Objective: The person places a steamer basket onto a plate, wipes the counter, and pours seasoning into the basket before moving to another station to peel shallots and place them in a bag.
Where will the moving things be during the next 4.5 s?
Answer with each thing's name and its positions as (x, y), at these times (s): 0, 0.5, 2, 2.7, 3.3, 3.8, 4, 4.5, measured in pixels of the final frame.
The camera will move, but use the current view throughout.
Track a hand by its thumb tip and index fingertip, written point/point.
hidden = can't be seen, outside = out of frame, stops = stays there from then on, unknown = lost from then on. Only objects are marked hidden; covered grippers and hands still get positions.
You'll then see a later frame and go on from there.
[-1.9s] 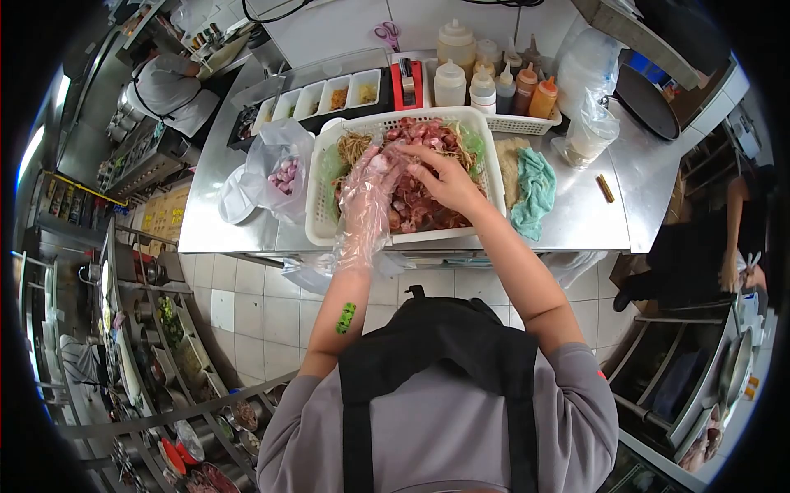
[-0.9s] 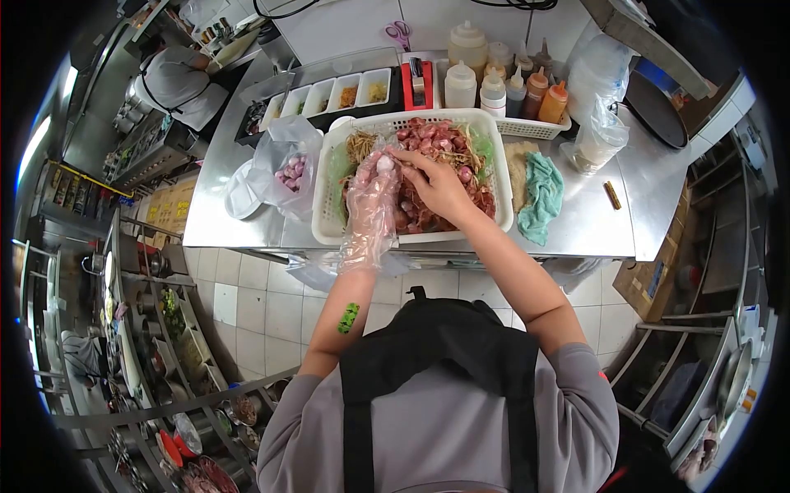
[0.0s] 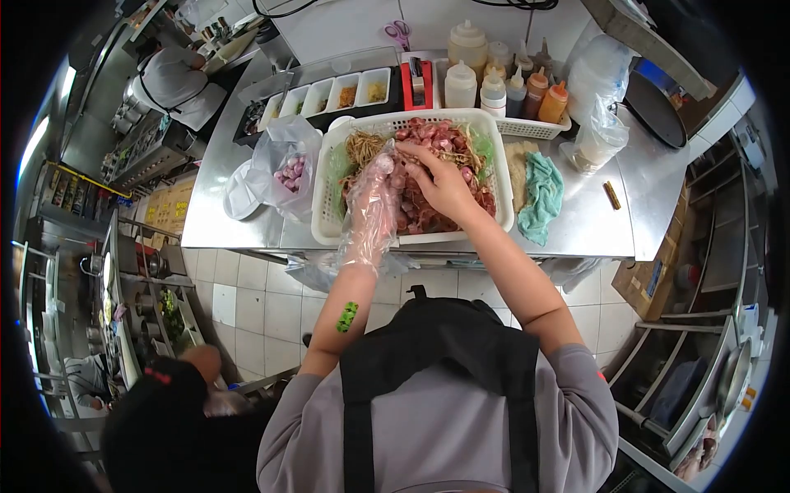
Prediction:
small knife: (400, 152) (394, 168) (425, 142) (429, 150) (380, 203) (380, 199) stops
pale purple shallot: (384, 164) (383, 167) (354, 156) hidden hidden hidden hidden hidden
left hand: (384, 163)/(393, 151) (378, 170)/(387, 156) (355, 157)/(360, 145) (365, 197)/(360, 196) (384, 228)/(369, 225) (381, 217)/(366, 214) (378, 201)/(371, 200) (366, 198)/(346, 195)
right hand: (409, 170)/(400, 149) (407, 185)/(391, 160) (429, 157)/(427, 140) (440, 169)/(442, 149) (417, 219)/(385, 198) (401, 217)/(392, 215) (413, 214)/(397, 205) (409, 211)/(388, 194)

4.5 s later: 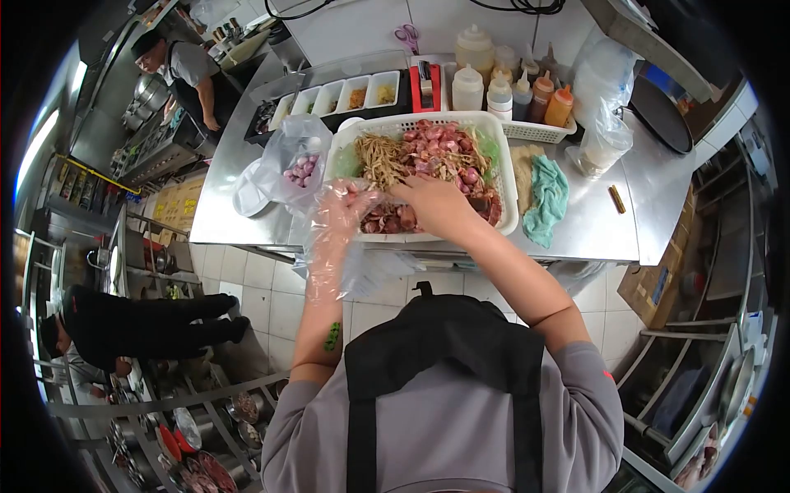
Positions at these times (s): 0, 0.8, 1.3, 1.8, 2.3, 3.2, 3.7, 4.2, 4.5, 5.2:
small knife: (388, 192) (404, 169) (439, 126) (455, 133) (425, 150) (417, 159) (417, 162) (431, 142) (429, 144) (419, 160)
reddish shallot: hidden (392, 170) (416, 180) (368, 157) (420, 169) (411, 161) (413, 163) (419, 162) (415, 160) (410, 161)
left hand: (373, 196)/(353, 192) (390, 169)/(393, 163) (422, 175)/(415, 180) (377, 158)/(368, 142) (425, 168)/(429, 160) (411, 162)/(412, 149) (411, 161)/(413, 154) (422, 164)/(425, 152) (416, 159)/(416, 146) (410, 163)/(407, 148)
right hand: (415, 209)/(395, 192) (416, 185)/(408, 175) (456, 150)/(454, 137) (467, 154)/(464, 143) (439, 166)/(429, 150) (427, 170)/(421, 142) (422, 177)/(415, 152) (434, 155)/(432, 149) (435, 162)/(428, 134) (432, 176)/(420, 151)

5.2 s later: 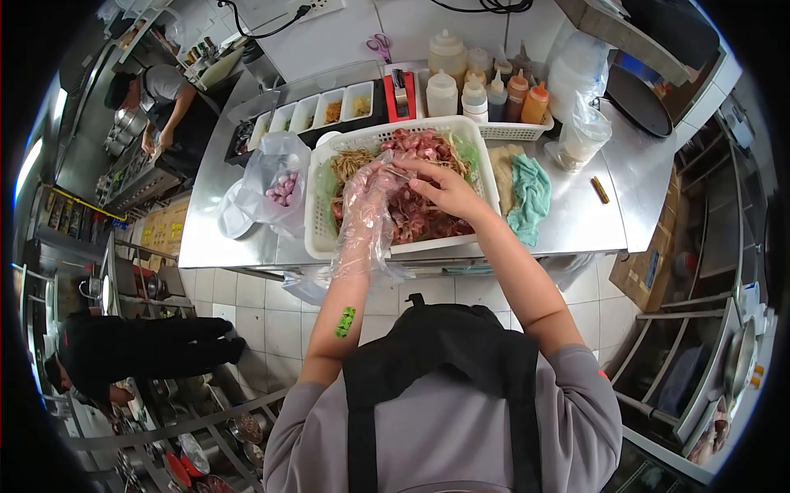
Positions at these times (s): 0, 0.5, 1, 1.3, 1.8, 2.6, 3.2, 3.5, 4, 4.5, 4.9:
small knife: (397, 171) (397, 179) (397, 168) (398, 169) (400, 165) (396, 174) (402, 167) (399, 170) (409, 155) (398, 175) (403, 171)
left hand: (388, 175)/(385, 160) (384, 174)/(388, 161) (397, 175)/(397, 160) (406, 177)/(408, 167) (396, 176)/(398, 167) (381, 173)/(391, 158) (389, 172)/(398, 160) (399, 175)/(397, 163) (389, 173)/(391, 165) (397, 177)/(395, 165) (398, 176)/(397, 161)
right hand: (411, 186)/(397, 163) (405, 191)/(395, 167) (404, 183)/(401, 167) (408, 180)/(404, 166) (415, 176)/(408, 176) (406, 188)/(395, 161) (408, 179)/(400, 163) (408, 179)/(399, 168) (419, 174)/(410, 156) (412, 189)/(399, 169) (414, 184)/(402, 167)

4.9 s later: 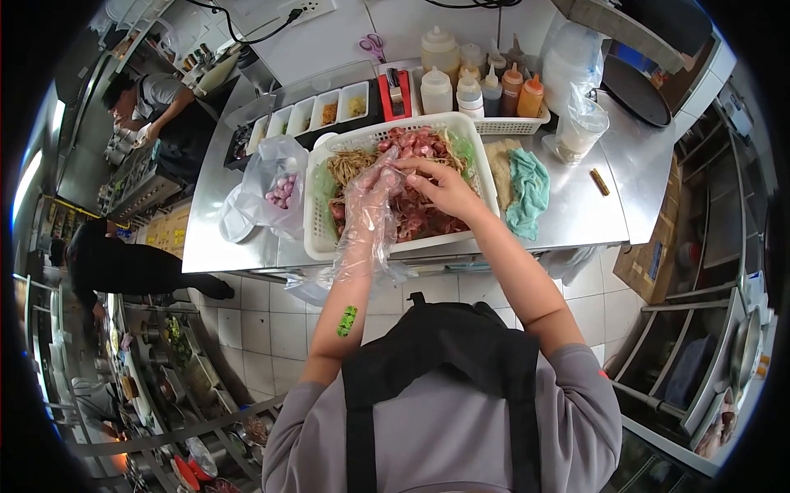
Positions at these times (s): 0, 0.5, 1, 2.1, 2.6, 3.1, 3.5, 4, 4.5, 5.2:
small knife: (397, 169) (408, 155) (395, 175) (399, 170) (398, 174) (401, 166) (394, 174) (399, 169) (393, 175) (398, 164)
right hand: (409, 181)/(396, 165) (417, 167)/(409, 152) (408, 187)/(401, 159) (413, 179)/(407, 161) (406, 187)/(397, 171) (412, 182)/(401, 168) (405, 190)/(392, 171) (408, 183)/(398, 164) (404, 188)/(392, 169) (409, 180)/(399, 163)

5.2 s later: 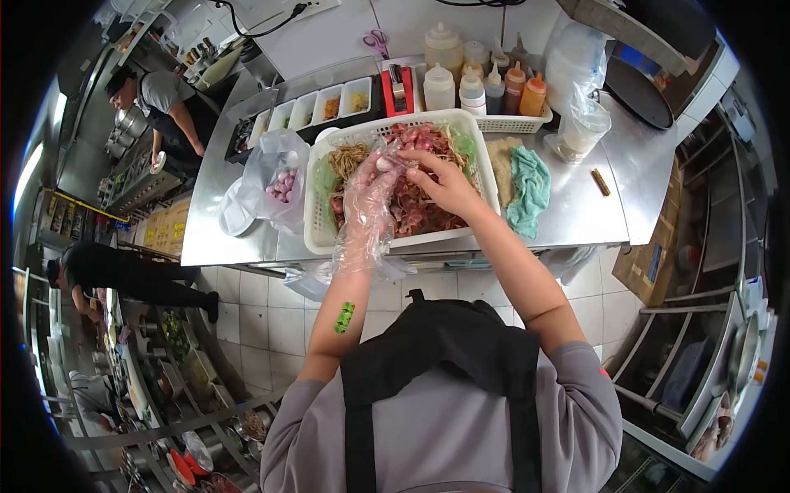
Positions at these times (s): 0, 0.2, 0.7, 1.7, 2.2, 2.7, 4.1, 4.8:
small knife: (400, 159) (395, 169) (392, 168) (395, 161) (403, 156) (398, 159) (395, 171) (392, 175)

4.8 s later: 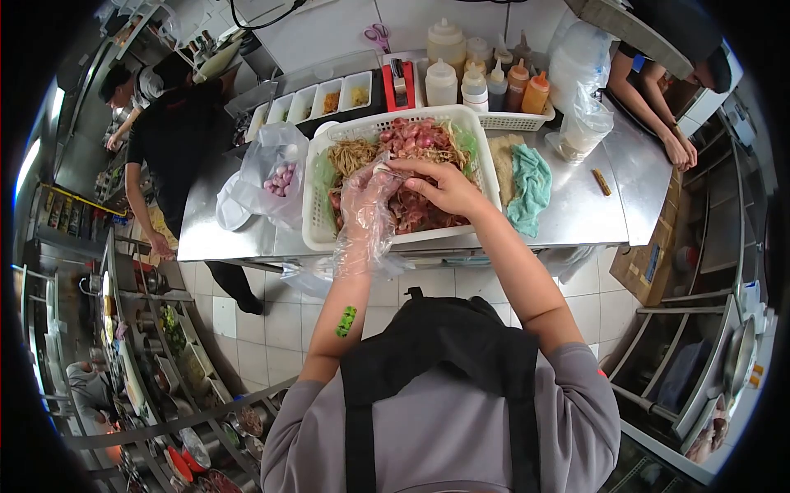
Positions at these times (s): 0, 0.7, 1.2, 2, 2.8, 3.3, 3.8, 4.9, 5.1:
small knife: (394, 171) (403, 158) (408, 147) (389, 168) (402, 152) (415, 141) (422, 151) (390, 154) (372, 188)
reddish shallot: (383, 170) (387, 169) (379, 169) (378, 169) (377, 166) (382, 170) (306, 158) hidden hidden
left hand: (384, 174)/(382, 162) (386, 176)/(381, 161) (379, 174)/(376, 159) (384, 181)/(367, 174) (376, 170)/(372, 155) (382, 168)/(380, 155) (309, 160)/(306, 147) (355, 213)/(348, 209) (348, 207)/(336, 198)
right hand: (408, 185)/(391, 165) (413, 171)/(401, 156) (416, 163)/(408, 146) (402, 181)/(388, 164) (411, 168)/(400, 151) (420, 157)/(412, 138) (419, 160)/(427, 148) (410, 181)/(396, 151) (395, 206)/(375, 177)

